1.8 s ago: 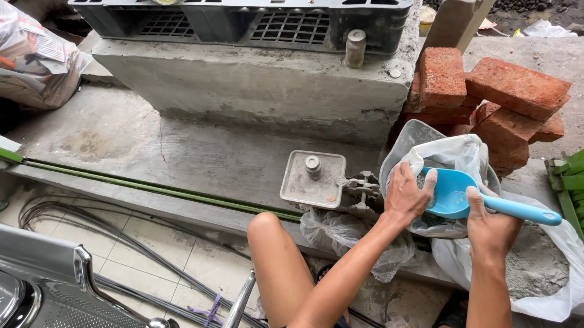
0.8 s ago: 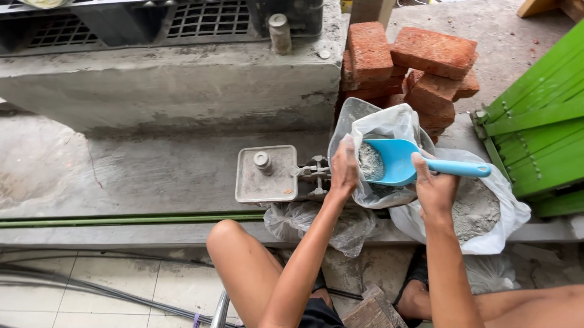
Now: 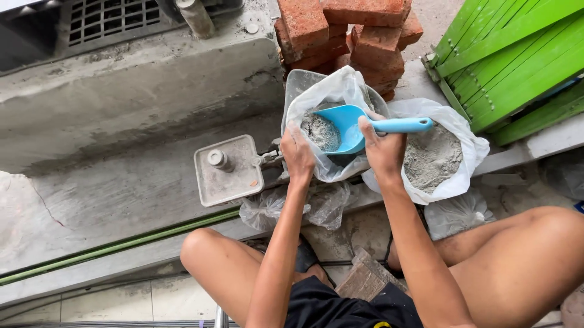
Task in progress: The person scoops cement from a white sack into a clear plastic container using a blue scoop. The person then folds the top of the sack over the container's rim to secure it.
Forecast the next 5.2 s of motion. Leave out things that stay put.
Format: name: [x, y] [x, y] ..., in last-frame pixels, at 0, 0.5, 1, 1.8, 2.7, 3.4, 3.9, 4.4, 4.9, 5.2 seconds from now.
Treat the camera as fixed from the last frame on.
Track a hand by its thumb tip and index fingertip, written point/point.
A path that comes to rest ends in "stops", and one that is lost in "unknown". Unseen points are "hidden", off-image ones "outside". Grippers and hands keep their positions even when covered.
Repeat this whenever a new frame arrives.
blue plastic scoop: [359, 128] [367, 128] [374, 123] [426, 123] [471, 147] [484, 161] [467, 180] [466, 183] [466, 176] [464, 177]
left hand: [291, 125]/[305, 127] [302, 118]/[304, 115] [306, 114]/[306, 112] [344, 160]/[338, 149] [419, 204]/[411, 206] [391, 172]/[379, 160] [394, 174]/[390, 163] [412, 178]/[408, 168] [383, 168]/[380, 155] [384, 162]/[384, 153]
right hand: [358, 118]/[363, 111] [369, 117]/[370, 112] [379, 116]/[383, 109] [437, 118]/[446, 114] [488, 142]/[488, 144] [501, 154]/[500, 156] [480, 175]/[482, 174] [473, 178]/[482, 174] [469, 174]/[480, 167] [467, 174]/[477, 168]

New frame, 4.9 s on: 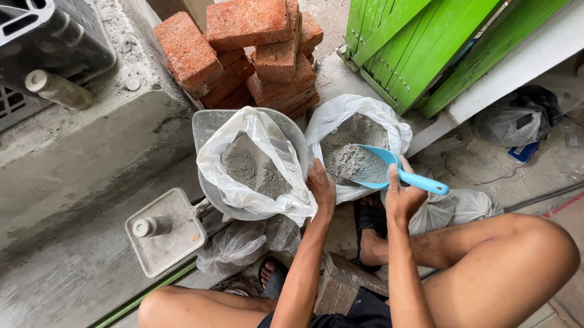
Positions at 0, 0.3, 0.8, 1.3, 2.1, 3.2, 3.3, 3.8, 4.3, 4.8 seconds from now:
blue plastic scoop: [391, 171] [389, 172] [388, 170] [383, 174] [299, 188] [272, 180] [269, 181] [264, 185] [265, 183] [267, 181]
left hand: [323, 174]/[317, 162] [319, 171]/[315, 163] [325, 168]/[320, 165] [337, 189]/[317, 171] [244, 196]/[217, 201] [233, 194]/[213, 185] [237, 192]/[215, 182] [243, 184]/[221, 174] [242, 183]/[221, 175] [216, 189]/[226, 184]
right hand: [393, 168]/[401, 159] [391, 169]/[398, 161] [387, 168]/[396, 157] [380, 167]/[392, 155] [296, 185]/[320, 155] [259, 175]/[267, 158] [258, 177]/[265, 161] [255, 178]/[262, 163] [254, 176]/[261, 162] [263, 173]/[268, 159]

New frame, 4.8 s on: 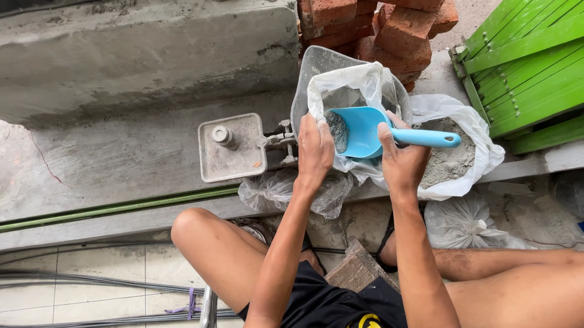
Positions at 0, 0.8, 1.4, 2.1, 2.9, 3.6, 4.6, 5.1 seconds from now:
blue plastic scoop: [379, 133] [386, 131] [374, 139] [372, 142] [374, 140] [376, 141] [404, 137] [409, 141]
left hand: [317, 122]/[323, 123] [316, 128]/[313, 130] [303, 133]/[307, 131] [328, 138]/[310, 129] [320, 116]/[316, 98] [314, 121]/[320, 105] [303, 108]/[308, 111] [305, 109]/[307, 114]
right hand: [381, 123]/[389, 112] [392, 120]/[398, 109] [378, 132]/[387, 119] [375, 136]/[383, 123] [382, 137]/[391, 123] [381, 136]/[391, 120] [419, 135]/[423, 132] [425, 143]/[431, 142]

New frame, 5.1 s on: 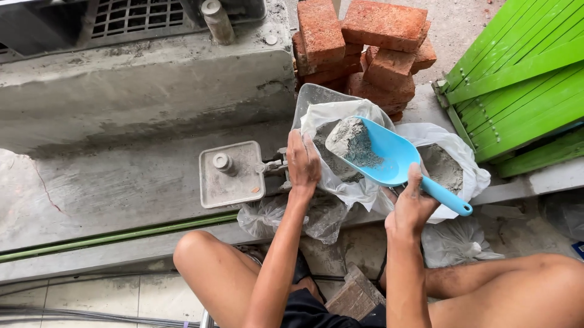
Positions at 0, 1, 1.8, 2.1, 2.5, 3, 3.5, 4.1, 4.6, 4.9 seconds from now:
blue plastic scoop: [401, 162] [441, 165] [487, 194] [485, 200] [475, 201] [471, 199] [468, 200] [463, 200] [457, 198] [467, 195]
left hand: [304, 134]/[307, 139] [308, 137]/[299, 134] [426, 213]/[423, 204] [413, 209]/[402, 205] [405, 192]/[372, 181] [379, 185]/[357, 182] [389, 184]/[373, 175] [385, 182]/[378, 177] [392, 187]/[381, 183] [401, 199]/[391, 199]
right hand: [416, 164]/[422, 163] [459, 165]/[462, 171] [512, 197]/[505, 201] [507, 206]/[505, 206] [496, 206]/[496, 206] [486, 201]/[489, 200] [479, 198]/[487, 194] [470, 199]/[487, 193] [458, 195]/[474, 188] [473, 192]/[491, 187]

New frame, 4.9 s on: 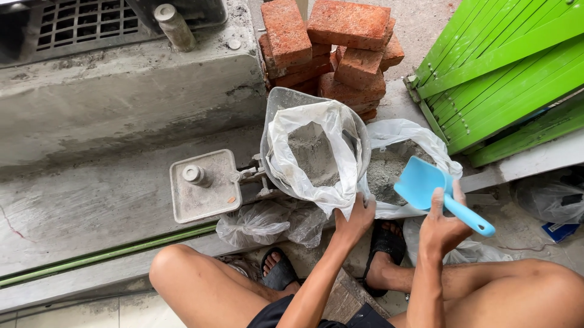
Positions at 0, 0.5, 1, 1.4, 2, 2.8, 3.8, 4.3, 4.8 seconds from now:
blue plastic scoop: [435, 192] [449, 179] [402, 170] [377, 166] [347, 163] [344, 155] [332, 158] [328, 158] [327, 160]
translucent white plastic bag of cement: [314, 154] [314, 153] [313, 155] [312, 156] [316, 153] [315, 150] [317, 148] [326, 145] [325, 146]
left hand: [375, 200]/[365, 200] [366, 197]/[346, 218] [363, 193]/[359, 208] [349, 194]/[351, 211] [314, 176]/[296, 161] [296, 161]/[272, 146] [281, 143]/[277, 132] [292, 152]/[285, 139] [278, 146]/[273, 130]
right hand: [441, 189]/[457, 183] [459, 182]/[482, 171] [406, 172]/[427, 154] [378, 167]/[395, 145] [336, 161]/[346, 143] [332, 153]/[342, 132] [329, 152]/[339, 140] [328, 153]/[340, 141] [324, 154]/[333, 143]

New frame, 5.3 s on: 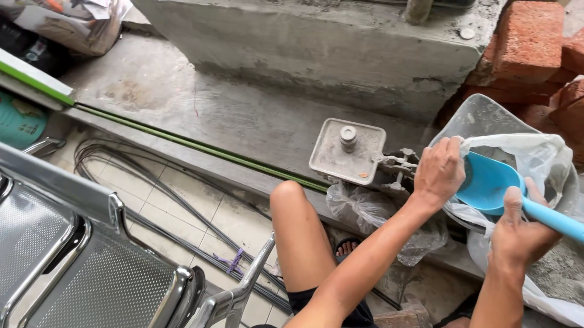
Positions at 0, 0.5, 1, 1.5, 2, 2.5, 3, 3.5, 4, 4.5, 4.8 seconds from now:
blue plastic scoop: [511, 195] [510, 192] [513, 197] [519, 199] [536, 203] outside outside outside outside outside outside
translucent white plastic bag of cement: [511, 180] [510, 179] [502, 180] [498, 183] [494, 185] [481, 179] stops
left hand: [456, 148]/[458, 153] [449, 151]/[456, 151] [451, 152]/[456, 152] [455, 149]/[452, 141] [471, 149]/[461, 149] [469, 162]/[466, 139] [513, 249]/[509, 222] [536, 243]/[542, 240] [575, 305]/outside [556, 300]/[524, 280] [513, 287]/[520, 284]
right hand: [514, 188]/[529, 182] [516, 187]/[530, 181] [523, 192]/[533, 184] [536, 195]/[544, 187] [558, 204]/[568, 199] outside outside outside outside outside outside

